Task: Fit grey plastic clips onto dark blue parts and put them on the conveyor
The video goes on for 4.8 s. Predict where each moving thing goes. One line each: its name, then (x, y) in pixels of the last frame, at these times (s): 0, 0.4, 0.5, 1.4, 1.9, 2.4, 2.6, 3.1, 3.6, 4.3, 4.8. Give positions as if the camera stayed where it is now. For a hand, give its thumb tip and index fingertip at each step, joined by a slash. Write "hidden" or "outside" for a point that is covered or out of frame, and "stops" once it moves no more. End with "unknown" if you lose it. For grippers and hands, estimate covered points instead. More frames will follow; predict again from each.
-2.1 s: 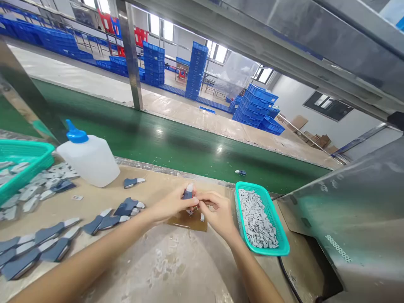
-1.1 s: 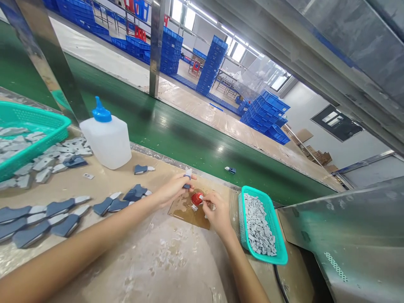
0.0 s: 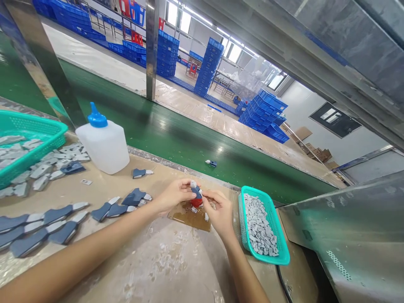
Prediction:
dark blue part with grey tip: (196, 190) (193, 191) (178, 187) (136, 201) (136, 201) (136, 201) (136, 201) (136, 201) (136, 201) (136, 201) hidden
dark blue part with grey tip: (211, 163) (211, 163) (211, 163) (197, 156) (198, 189) (188, 186) (189, 187) (189, 185) (194, 189) (201, 192) (163, 205)
small grey plastic clip: hidden hidden hidden (258, 200) (211, 200) (201, 196) (202, 196) (201, 197) (203, 197) hidden hidden
left hand: (201, 196)/(200, 186) (203, 191)/(203, 184) (191, 191)/(192, 179) (197, 160)/(199, 160) (210, 195)/(206, 186) (203, 193)/(197, 188) (201, 193)/(198, 188) (193, 191)/(196, 183) (196, 195)/(197, 188) (204, 195)/(203, 190) (169, 196)/(176, 179)
right hand: (204, 198)/(200, 194) (204, 202)/(198, 197) (226, 199)/(221, 191) (259, 202)/(254, 200) (213, 200)/(210, 197) (205, 196)/(198, 197) (207, 197)/(200, 199) (206, 201)/(199, 204) (207, 201)/(202, 202) (205, 202)/(203, 196) (235, 201)/(235, 191)

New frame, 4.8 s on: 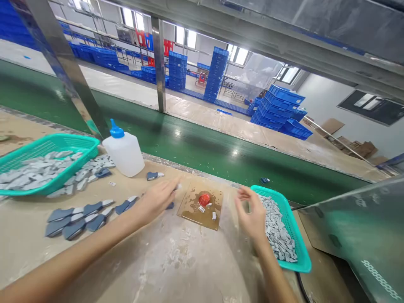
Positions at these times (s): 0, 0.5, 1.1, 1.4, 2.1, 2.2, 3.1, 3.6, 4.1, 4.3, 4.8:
white glue bottle with blue nozzle: (124, 153) (145, 164) (171, 177) (172, 177) (172, 174) (172, 174) (143, 161) stops
dark blue part with grey tip: (265, 180) (265, 180) (265, 180) (265, 180) (265, 180) (265, 180) (265, 180) (206, 159) (187, 170) (186, 175) (190, 178)
small grey plastic clip: hidden hidden hidden hidden hidden hidden hidden hidden (237, 193) (219, 195) (207, 197)
right hand: (238, 198)/(239, 189) (259, 202)/(256, 198) (259, 204)/(254, 200) (258, 204)/(254, 201) (262, 211)/(256, 209) (263, 212)/(256, 209) (267, 215)/(260, 212) (267, 210)/(260, 206) (239, 200)/(235, 192) (221, 199)/(217, 197) (212, 200)/(207, 201)

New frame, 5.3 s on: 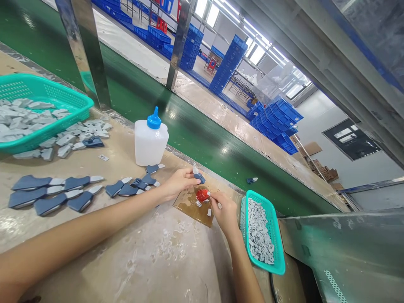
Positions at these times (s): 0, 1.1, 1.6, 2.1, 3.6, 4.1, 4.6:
dark blue part with grey tip: (198, 176) (203, 183) (196, 186) (162, 200) hidden hidden hidden
dark blue part with grey tip: (252, 180) (252, 180) (252, 180) (252, 180) hidden hidden (196, 189)
left hand: (202, 181)/(202, 176) (207, 190)/(206, 185) (202, 190)/(202, 178) (186, 183)/(189, 169) unknown
right hand: (213, 196)/(207, 197) (213, 193)/(208, 190) (224, 200)/(222, 194) (254, 220)/(249, 214) unknown

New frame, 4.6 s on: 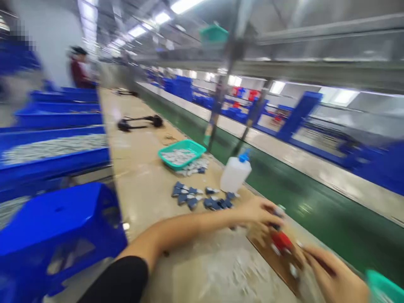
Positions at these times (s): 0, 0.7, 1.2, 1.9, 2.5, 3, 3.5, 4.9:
dark blue part with grey tip: (276, 216) (296, 229) (297, 225) (291, 226) (256, 209) (232, 197) hidden hidden
dark blue part with grey tip: hidden hidden (372, 250) (372, 250) (372, 250) (372, 250) (372, 250) (308, 236)
small grey plastic clip: (299, 244) (290, 241) (289, 241) (289, 236) hidden hidden hidden hidden
left hand: (283, 225)/(282, 224) (285, 232)/(278, 222) (288, 226)/(286, 221) (292, 238)/(289, 232) unknown
right hand: (301, 248)/(295, 247) (296, 249)/(286, 245) (300, 248)/(290, 248) (305, 251)/(293, 243) unknown

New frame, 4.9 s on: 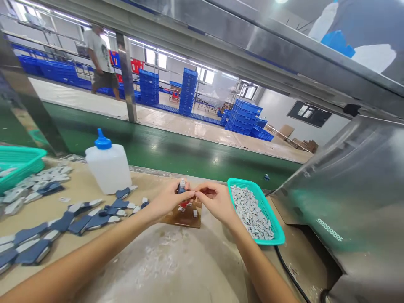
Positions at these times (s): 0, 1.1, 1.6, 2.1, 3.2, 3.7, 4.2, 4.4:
dark blue part with grey tip: (182, 188) (167, 179) (172, 180) (174, 183) (177, 189) hidden hidden hidden
dark blue part with grey tip: (267, 177) (267, 177) (267, 177) (267, 177) (267, 177) (267, 177) (214, 166) (209, 164)
small grey plastic clip: (195, 194) (183, 195) (185, 194) (187, 193) hidden hidden hidden hidden
left hand: (196, 193)/(184, 192) (173, 180)/(173, 175) (175, 183)/(174, 177) (176, 187)/(178, 180) (181, 186)/(182, 180) (135, 191)/(141, 182) (207, 170)/(205, 167) (197, 168)/(198, 164)
right hand: (198, 193)/(194, 195) (190, 195)/(184, 200) unknown

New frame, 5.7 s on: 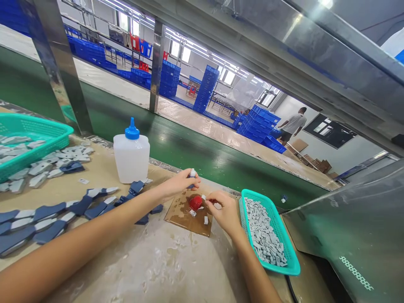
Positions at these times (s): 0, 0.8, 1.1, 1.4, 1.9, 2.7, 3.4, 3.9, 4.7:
dark blue part with grey tip: (192, 178) (195, 173) (198, 176) (198, 180) (203, 188) (213, 202) (183, 181) (81, 188) hidden
dark blue part with grey tip: (283, 199) (283, 199) (283, 199) (283, 199) (283, 199) (283, 199) (283, 199) (283, 199) (230, 175)
small grey plastic clip: (204, 197) (201, 199) (201, 199) (203, 197) (208, 189) hidden hidden hidden hidden
left hand: (199, 183)/(197, 179) (204, 180)/(201, 177) (204, 184)/(202, 179) (200, 186)/(202, 180) (205, 193)/(208, 192) (217, 195)/(212, 200) (183, 180)/(175, 167) (91, 187)/(91, 175) (217, 175)/(216, 170)
right hand: (208, 200)/(204, 203) (205, 201)/(200, 205) (206, 201)/(201, 205) (208, 199)/(202, 204) (213, 194)/(209, 194) (213, 202)/(208, 202) (245, 194)/(242, 180) (253, 205)/(249, 203) (256, 211)/(248, 210)

